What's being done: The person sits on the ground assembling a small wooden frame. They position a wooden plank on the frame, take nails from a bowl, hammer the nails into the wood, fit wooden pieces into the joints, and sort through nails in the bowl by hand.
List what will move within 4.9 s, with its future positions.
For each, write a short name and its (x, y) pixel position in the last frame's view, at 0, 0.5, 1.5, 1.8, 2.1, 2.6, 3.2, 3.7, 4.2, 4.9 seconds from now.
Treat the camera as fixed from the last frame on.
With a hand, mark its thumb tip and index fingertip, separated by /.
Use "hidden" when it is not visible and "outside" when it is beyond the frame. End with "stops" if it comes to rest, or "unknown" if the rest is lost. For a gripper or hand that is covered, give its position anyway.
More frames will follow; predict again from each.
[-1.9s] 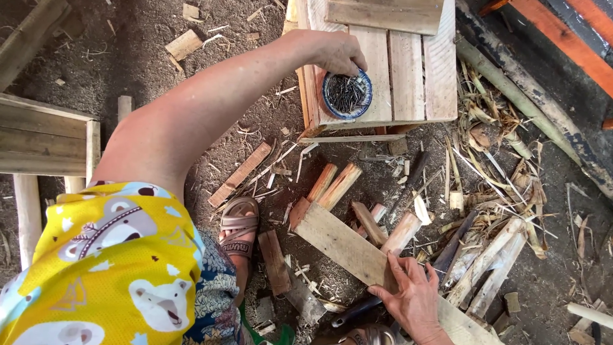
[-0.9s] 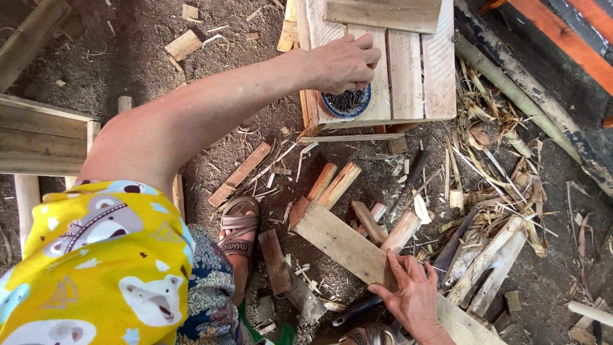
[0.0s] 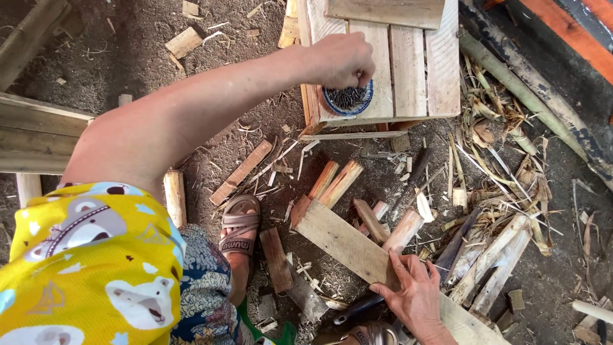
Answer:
long flat wooden plank: (390, 273) (390, 272) (391, 272) (391, 272) (391, 272) (392, 271) (392, 271) (392, 269) (392, 269) (405, 281)
left hand: (355, 79)/(352, 84) (350, 76)/(346, 84) (343, 67)/(346, 68) (351, 92)/(354, 70) (351, 74)/(352, 76) (354, 72)/(348, 77) (354, 83)/(344, 77) (349, 73)/(352, 74) (363, 67)/(367, 55) (346, 46)/(346, 42)

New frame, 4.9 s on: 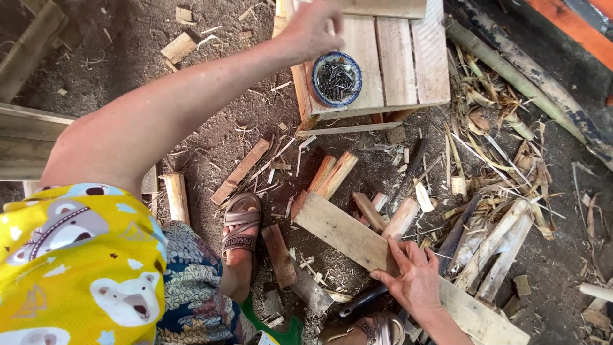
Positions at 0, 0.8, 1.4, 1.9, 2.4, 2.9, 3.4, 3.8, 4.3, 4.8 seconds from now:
blue-rimmed bowl of nails: (336, 79) (350, 65) (351, 59) stops
left hand: (335, 43)/(334, 39) (329, 69)/(329, 55) (350, 64)/(347, 49) (343, 31)/(350, 36) (356, 54)/(344, 58) (346, 49)/(345, 52) (366, 39)/(374, 30) (365, 44)/(375, 36) (364, 38)/(369, 33) (354, 42)/(351, 49)

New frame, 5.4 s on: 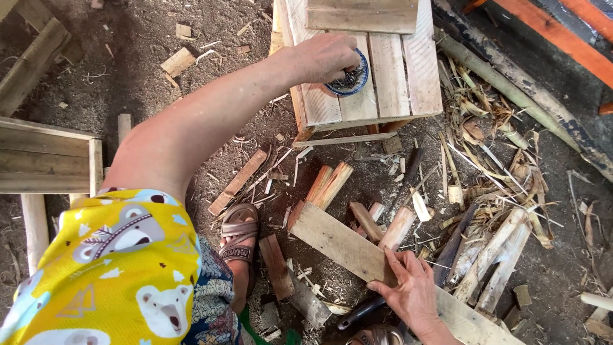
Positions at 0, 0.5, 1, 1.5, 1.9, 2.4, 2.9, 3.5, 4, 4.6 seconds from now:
long flat wooden plank: (397, 276) (397, 275) (397, 275) (398, 274) (399, 275) (408, 282) (410, 291) (409, 284) stops
small metal nail: hidden (348, 53) (354, 49) (353, 46) (364, 38) hidden hidden (374, 236) (374, 248) hidden
left hand: (341, 70)/(341, 69) (345, 52)/(345, 55) (358, 47)/(355, 49) (354, 45)/(346, 46) (366, 37)/(354, 39) (393, 93)/(389, 96) (408, 222)/(416, 225) (366, 238)/(371, 241) (366, 248)/(371, 250) (382, 272)/(382, 269)
right hand: (368, 290)/(382, 249) (368, 290)/(383, 248) (367, 291)/(381, 247) (369, 290)/(383, 248) (370, 288)/(383, 246) (368, 277)/(385, 241) (365, 277)/(385, 241) (366, 276)/(387, 245) (369, 275)/(391, 248) (364, 278)/(389, 250)

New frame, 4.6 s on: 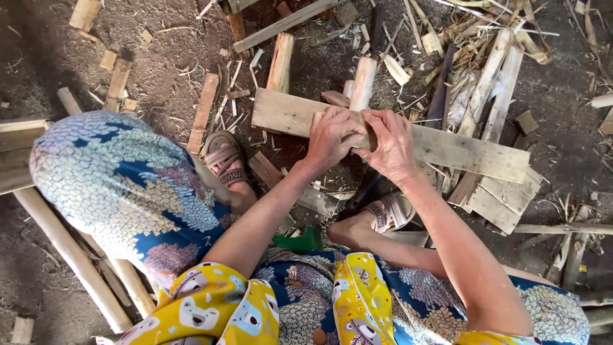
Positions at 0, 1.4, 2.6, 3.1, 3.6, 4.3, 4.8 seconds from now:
claw hammer with black handle: (369, 187) (369, 187) (380, 192) (524, 234) (403, 176) (398, 167) (465, 159)
right hand: (350, 152)/(362, 114) (529, 124)/(540, 120) (386, 178)/(383, 185) (465, 209)/(480, 218) (394, 179)/(396, 184) (391, 167)/(394, 175) (463, 136)/(453, 151)

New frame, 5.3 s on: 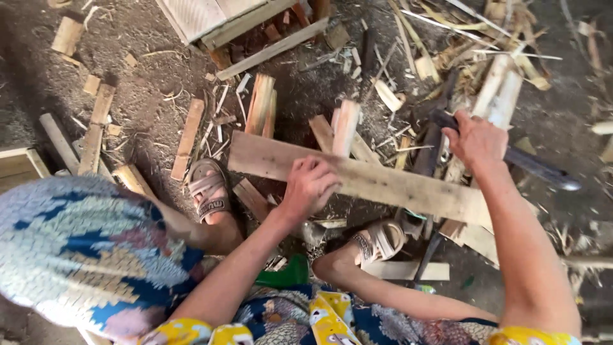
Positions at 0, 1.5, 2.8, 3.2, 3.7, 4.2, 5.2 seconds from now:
claw hammer with black handle: (498, 149) (436, 116) (516, 121) (442, 249) (401, 238) (384, 211) (390, 229)
long flat wooden plank: (369, 182) (363, 162) (365, 164) (376, 180) stops
left hand: (338, 180)/(338, 180) (352, 162)/(347, 169) (341, 169)/(338, 167) (346, 178)/(344, 179) stops
right hand: (448, 126)/(466, 122) (391, 115)/(390, 117) (498, 112)/(511, 104) (426, 213)/(434, 202) (390, 214)/(395, 201) (377, 202)/(387, 186) (379, 217)/(394, 197)

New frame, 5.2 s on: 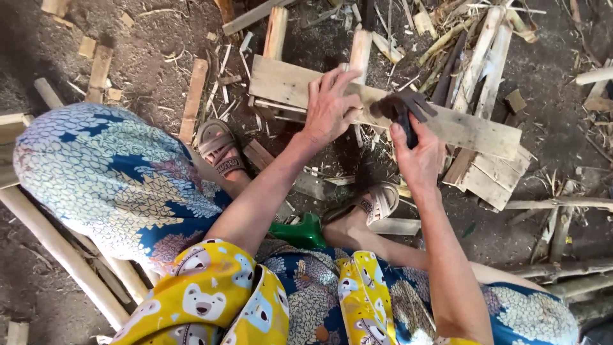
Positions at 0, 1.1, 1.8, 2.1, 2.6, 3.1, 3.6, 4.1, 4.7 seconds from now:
claw hammer with black handle: (406, 127) (400, 120) (438, 106) (432, 115) (409, 118) (420, 114) (400, 114) (403, 114) (438, 116)
left hand: (356, 108)/(356, 108) (358, 102)/(355, 111) (354, 105)/(357, 106) (351, 115)/(362, 100) (359, 112)/(359, 107) (363, 103)/(356, 110) (364, 100)/(355, 110) (361, 107)/(358, 111) (327, 107)/(358, 90)
right hand: (393, 125)/(403, 115) (396, 120)/(403, 105) (419, 107)/(433, 96) (415, 116)/(419, 105) (394, 120)/(405, 111) (399, 112)/(393, 92) (393, 119)/(396, 112) (394, 120)/(407, 112) (421, 118)/(428, 110)

